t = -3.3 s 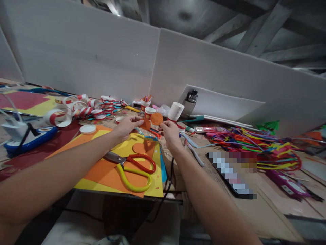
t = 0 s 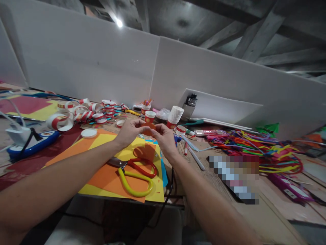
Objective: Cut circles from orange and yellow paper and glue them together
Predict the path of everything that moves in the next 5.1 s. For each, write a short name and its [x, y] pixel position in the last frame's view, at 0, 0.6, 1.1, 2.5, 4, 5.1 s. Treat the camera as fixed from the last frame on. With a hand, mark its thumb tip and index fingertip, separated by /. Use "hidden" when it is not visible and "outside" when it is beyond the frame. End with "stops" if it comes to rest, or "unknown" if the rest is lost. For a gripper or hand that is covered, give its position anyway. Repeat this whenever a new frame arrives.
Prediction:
left hand: [153, 127]/[149, 127] [154, 128]/[150, 130] [156, 132]/[151, 134] [156, 130]/[148, 134] [157, 133]/[149, 138] [156, 132]/[152, 135]
right hand: [149, 128]/[151, 130] [151, 128]/[153, 133] [152, 127]/[153, 131] [152, 127]/[152, 129] [153, 126]/[154, 131] [154, 128]/[158, 135]

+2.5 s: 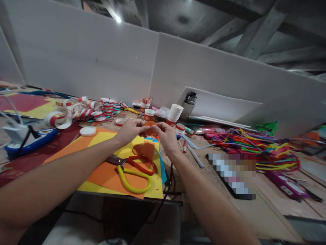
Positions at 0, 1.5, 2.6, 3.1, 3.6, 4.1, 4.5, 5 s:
orange paper circle: [150, 125] [150, 127] [152, 128] [151, 128] [147, 125] [148, 128] [147, 124] [140, 120]
left hand: [155, 127]/[147, 131] [156, 131]/[148, 136] [155, 130]/[151, 133] [150, 119]/[148, 133] [148, 122]/[146, 122] [150, 123]/[151, 128] [149, 123]/[145, 122] [144, 117]/[140, 117]
right hand: [151, 125]/[152, 127] [152, 124]/[153, 129] [154, 126]/[158, 133] [152, 128]/[152, 130] [151, 127]/[151, 123] [153, 128]/[152, 128] [149, 127]/[150, 127] [146, 131]/[147, 134]

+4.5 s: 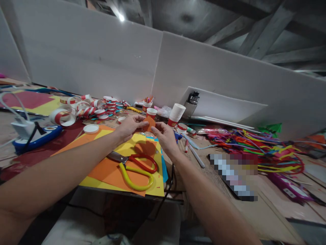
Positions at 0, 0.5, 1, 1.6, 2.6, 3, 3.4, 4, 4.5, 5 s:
red and yellow handled scissors: [131, 165] [131, 165] [128, 164] [172, 111] [154, 126] [153, 127] [153, 128] [154, 129] [161, 122] [168, 123]
orange paper circle: [149, 123] [142, 118] [129, 100] [141, 112] [137, 108] [137, 108] [137, 109] [136, 109] [144, 117] [148, 117]
left hand: [151, 122]/[147, 121] [147, 116]/[142, 116] [132, 99]/[132, 100] [147, 115]/[145, 108] [143, 108]/[140, 105] [143, 109]/[139, 106] [143, 109]/[140, 105] [142, 109]/[138, 107] [148, 123]/[148, 120] [149, 119]/[148, 117]
right hand: [152, 126]/[152, 126] [148, 130]/[149, 133] [142, 177]/[133, 162] [156, 112]/[168, 105] [145, 123]/[148, 123] [143, 123]/[147, 127] [143, 124]/[149, 129] [143, 125]/[149, 131] [152, 119]/[157, 115] [157, 117]/[165, 116]

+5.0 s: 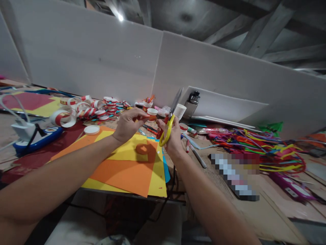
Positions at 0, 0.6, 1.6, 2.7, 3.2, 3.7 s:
red and yellow handled scissors: [170, 123] [167, 122] [162, 125] [157, 128] stops
orange paper circle: [149, 118] [151, 121] [144, 116] [142, 112] [140, 112] [139, 114]
left hand: [150, 120]/[149, 118] [150, 117]/[149, 116] [146, 116]/[144, 112] [143, 110]/[139, 107] stops
right hand: [158, 118]/[166, 116] [155, 121]/[162, 116] [153, 120]/[153, 118] [147, 124]/[153, 131] stops

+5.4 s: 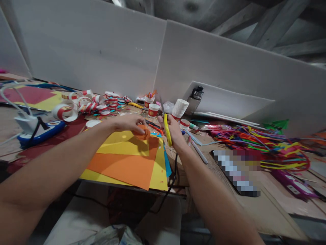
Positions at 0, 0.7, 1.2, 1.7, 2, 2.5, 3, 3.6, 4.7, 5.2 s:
red and yellow handled scissors: [166, 122] [164, 136] [167, 144] stops
orange paper circle: [141, 128] [136, 112] [141, 111] [146, 117] [145, 112] [147, 116] [148, 119] [151, 119] [149, 119] [148, 116]
orange paper circle: [145, 133] [140, 114] [144, 113] [152, 120] [156, 117] [163, 118] [164, 117] [166, 118] [172, 118] [168, 119]
left hand: [144, 133]/[143, 130] [139, 109]/[136, 110] [140, 111]/[139, 108] [145, 115]/[146, 114] [144, 111]/[142, 110] [148, 115]/[148, 112] [151, 118]/[150, 117] [153, 118]/[154, 117] [153, 119]/[150, 117] [155, 121]/[151, 120]
right hand: [158, 116]/[159, 118] [160, 136]/[163, 131] [169, 152]/[164, 143] [154, 125]/[148, 122] [160, 122]/[157, 122] [164, 118]/[163, 118] [164, 119]/[165, 120] [163, 121]/[166, 122] [171, 119]/[172, 119] [168, 121]/[169, 121]

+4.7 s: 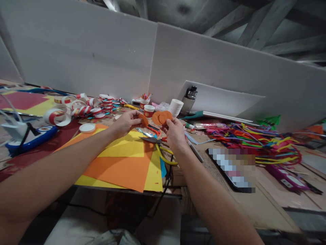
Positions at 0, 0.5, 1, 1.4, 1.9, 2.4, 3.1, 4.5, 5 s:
orange paper circle: [143, 120] [142, 117] [142, 120] [142, 120] [140, 119] [139, 120] [140, 123] [140, 120] [135, 116]
orange paper circle: [166, 118] [161, 120] [158, 119] [158, 120] [158, 122] [156, 123] [159, 121] [151, 122] [161, 122]
orange paper circle: [157, 118] [153, 121] [150, 122] [150, 122] [151, 126] [149, 128] [152, 125] [148, 125] hidden
left hand: [147, 121]/[144, 118] [149, 122]/[146, 121] [149, 126]/[146, 123] [150, 125]/[147, 123] [147, 122]/[145, 121] [146, 121]/[143, 122] [148, 120]/[143, 123] [150, 121]/[147, 118] [140, 114]/[140, 114]
right hand: [166, 120]/[167, 119] [163, 122]/[163, 121] [160, 120]/[160, 119] [160, 120]/[160, 120] [160, 123]/[160, 121] [158, 124]/[158, 123] [160, 121]/[161, 121] [157, 126]/[152, 122] [160, 120]/[161, 120]

